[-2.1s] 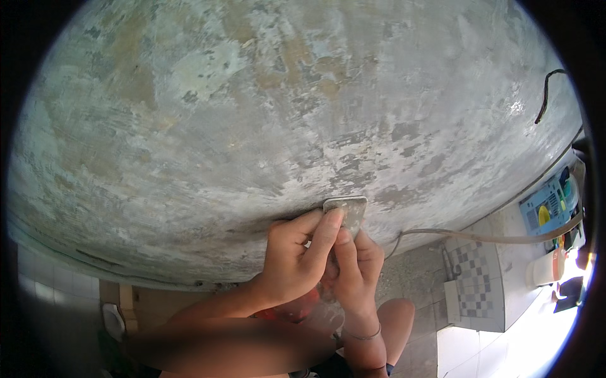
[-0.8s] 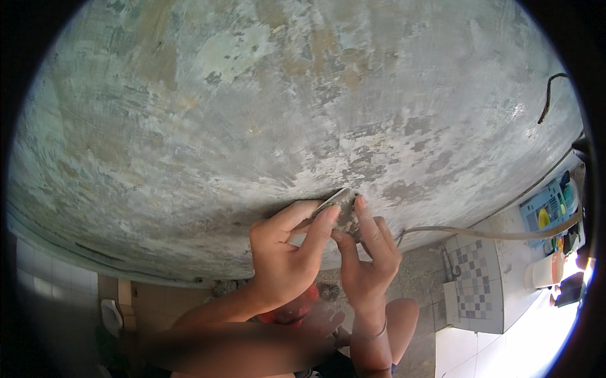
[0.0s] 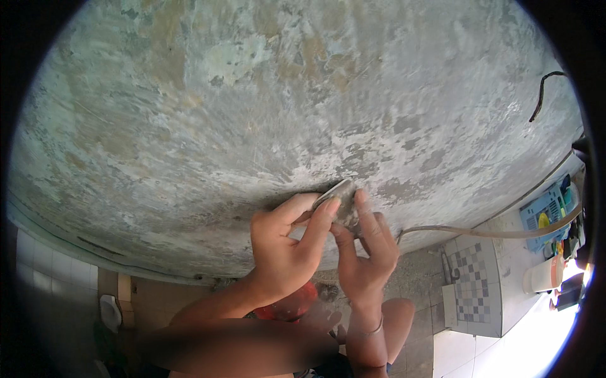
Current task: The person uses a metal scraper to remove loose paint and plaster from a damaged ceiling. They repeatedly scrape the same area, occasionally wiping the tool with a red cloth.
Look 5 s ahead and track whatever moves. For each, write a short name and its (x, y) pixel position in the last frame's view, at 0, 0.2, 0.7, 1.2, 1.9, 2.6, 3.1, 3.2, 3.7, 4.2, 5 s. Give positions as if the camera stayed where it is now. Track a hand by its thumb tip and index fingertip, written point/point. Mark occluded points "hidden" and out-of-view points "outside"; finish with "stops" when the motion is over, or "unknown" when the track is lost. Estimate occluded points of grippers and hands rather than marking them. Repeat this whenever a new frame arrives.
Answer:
metal scraper: (342, 202) (345, 197) (343, 202) (344, 203) (345, 203) (346, 205) (350, 204) (351, 202) (355, 200) (357, 197) (354, 228)
left hand: (331, 204)/(330, 206) (331, 204)/(331, 206) (331, 206)/(332, 206) (331, 207)/(331, 208) (333, 207)/(332, 205) (337, 206)/(337, 205) (338, 207)/(339, 205) (339, 208)/(340, 207) (341, 205)/(340, 206) (342, 203)/(344, 204) (323, 230)/(343, 220)
right hand: (336, 227)/(358, 188) (335, 225)/(360, 188) (335, 226)/(359, 188) (335, 227)/(359, 190) (340, 227)/(362, 191) (341, 229)/(363, 193) (345, 227)/(366, 192) (347, 229)/(365, 193) (346, 227)/(368, 191) (351, 225)/(372, 187) (340, 252)/(369, 211)

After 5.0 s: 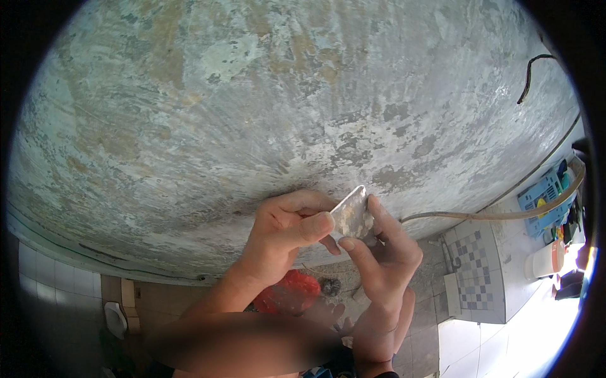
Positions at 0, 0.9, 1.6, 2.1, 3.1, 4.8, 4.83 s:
metal scraper: (352, 215) (343, 187) (345, 189) (346, 188) (349, 186) (341, 198) (342, 198)
left hand: (322, 218)/(341, 208) (331, 202)/(334, 191) (336, 198)/(340, 192) (339, 197)/(342, 193) (344, 194)/(341, 201) (332, 220)/(334, 212) (327, 225)/(331, 218)
right hand: (340, 241)/(366, 199) (336, 217)/(361, 180) (336, 214)/(362, 179) (338, 213)/(365, 179) (343, 210)/(370, 177) (338, 214)/(357, 186) (338, 215)/(356, 188)

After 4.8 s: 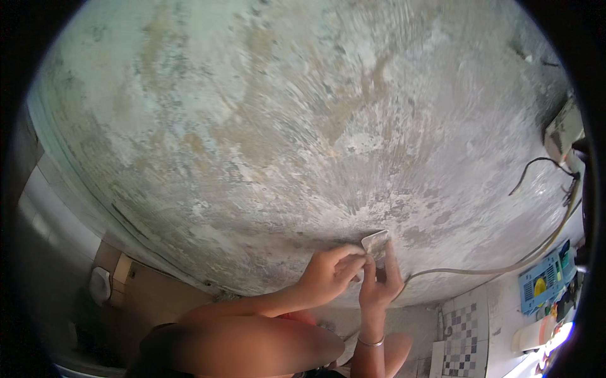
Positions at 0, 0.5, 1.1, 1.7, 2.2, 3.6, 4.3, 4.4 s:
metal scraper: (377, 245) (372, 250) (373, 359) (422, 370) (490, 218) (313, 168) (311, 187) (311, 183)
left hand: (363, 262)/(365, 258) (288, 346)/(295, 344) (337, 350)/(342, 347) (415, 280)/(422, 283) (435, 247)/(437, 249) (289, 170)/(324, 188) (295, 190)/(324, 202) (294, 186)/(320, 202)
right hand: (369, 257)/(389, 239) (366, 266)/(382, 247) (362, 366)/(375, 361) outside (495, 229)/(472, 226) (317, 189)/(311, 207) (323, 216)/(313, 242) (321, 213)/(312, 241)

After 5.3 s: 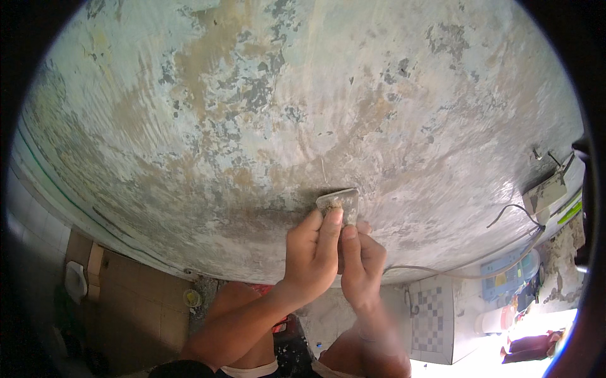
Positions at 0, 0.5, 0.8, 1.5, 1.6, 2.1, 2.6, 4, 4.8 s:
left hand: (335, 214)/(342, 232) (334, 213)/(344, 226) (332, 212)/(349, 222) (328, 212)/(346, 223) (328, 210)/(344, 222) (332, 204)/(345, 220) (334, 202)/(345, 219) (339, 208)/(351, 222) (336, 211)/(349, 224)

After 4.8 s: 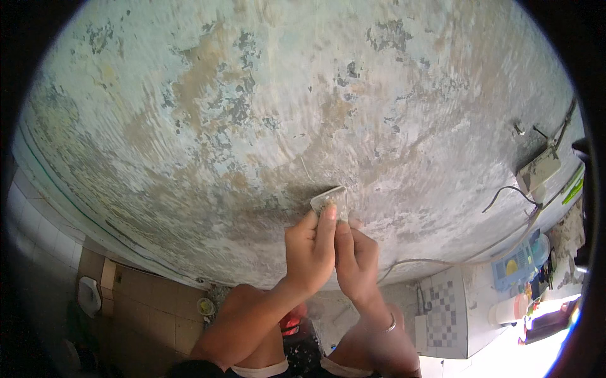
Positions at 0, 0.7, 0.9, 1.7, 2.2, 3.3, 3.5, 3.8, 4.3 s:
metal scraper: (333, 203) (335, 202) (338, 200) (342, 201) (341, 198) (344, 195) (346, 194) (346, 201) (346, 200)
left hand: (327, 207)/(343, 219) (331, 207)/(350, 218) (334, 207)/(350, 218) (341, 203)/(347, 226) (336, 203)/(350, 216) (343, 205)/(345, 228) stops
right hand: (341, 222)/(333, 244) (343, 223)/(335, 244) (345, 224)/(337, 244) (351, 221)/(343, 247) stops

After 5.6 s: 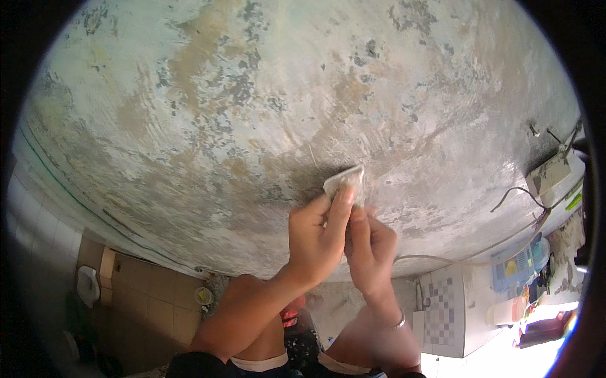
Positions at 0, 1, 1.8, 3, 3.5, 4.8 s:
metal scraper: (347, 184) (322, 205) (324, 204) (332, 200) (335, 201) (298, 205)
left hand: (343, 197)/(347, 217) (312, 198)/(323, 204) (313, 198)/(324, 210) (326, 193)/(337, 202) (326, 193)/(326, 220) (287, 196)/(300, 216)
right hand: (353, 214)/(345, 236) (321, 229)/(336, 196) (326, 231)/(341, 198) (332, 229)/(348, 195) (333, 228)/(350, 194) (303, 230)/(314, 196)

